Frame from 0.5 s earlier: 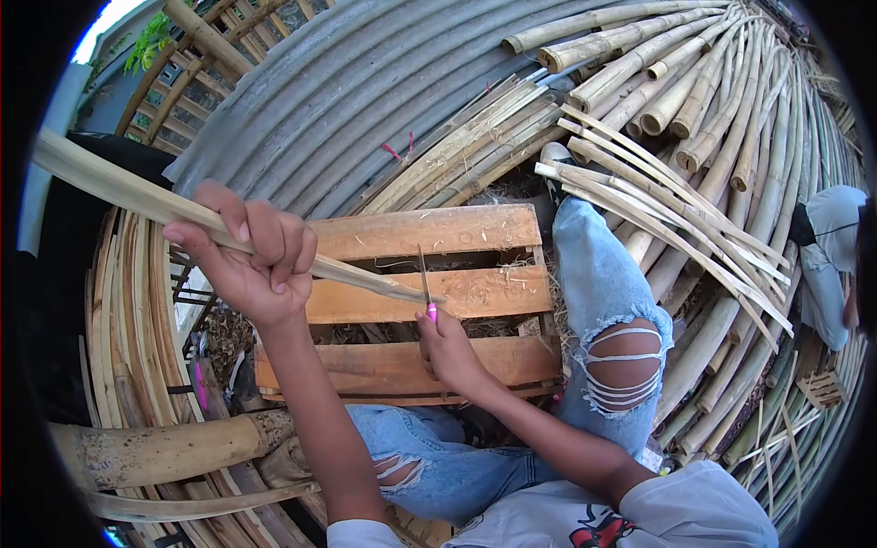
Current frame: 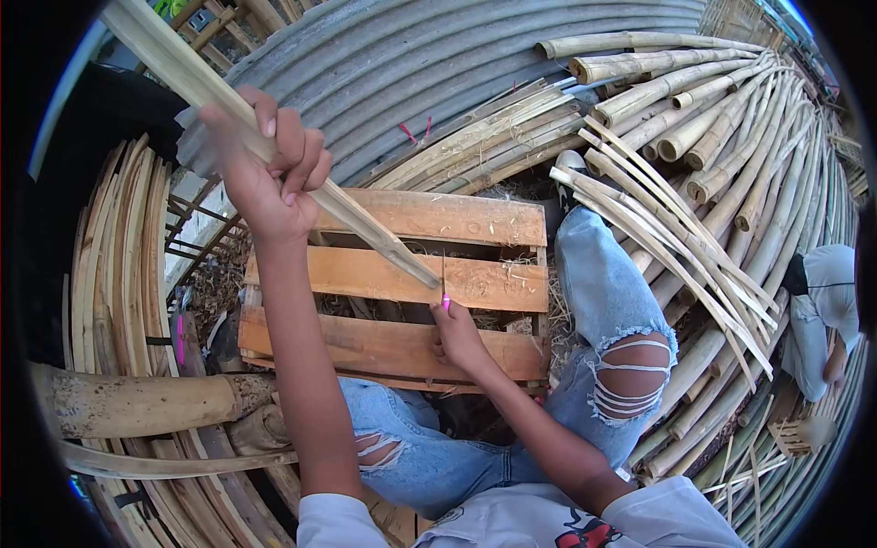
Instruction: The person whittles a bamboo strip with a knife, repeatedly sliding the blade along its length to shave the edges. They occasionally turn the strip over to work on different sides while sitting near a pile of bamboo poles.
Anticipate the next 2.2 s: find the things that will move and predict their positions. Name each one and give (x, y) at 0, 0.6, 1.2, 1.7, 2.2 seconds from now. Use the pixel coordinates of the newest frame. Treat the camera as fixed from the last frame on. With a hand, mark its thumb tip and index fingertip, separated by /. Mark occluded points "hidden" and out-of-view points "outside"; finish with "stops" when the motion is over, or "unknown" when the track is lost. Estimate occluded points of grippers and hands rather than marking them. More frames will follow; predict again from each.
long flat bamboo strip: (274, 153) (255, 179) (247, 207) (217, 162) (226, 99)
knife with pink handle: (444, 290) (436, 285) (445, 295) (471, 263) (440, 239)
left hand: (193, 116)/(265, 129) (177, 128)/(232, 132) (166, 161)/(236, 159) (165, 138)/(226, 143) (234, 149)/(294, 171)
right hand: (433, 301)/(439, 318) (425, 297)/(441, 313) (447, 298)/(450, 322) (471, 275)/(482, 303) (410, 291)/(428, 276)

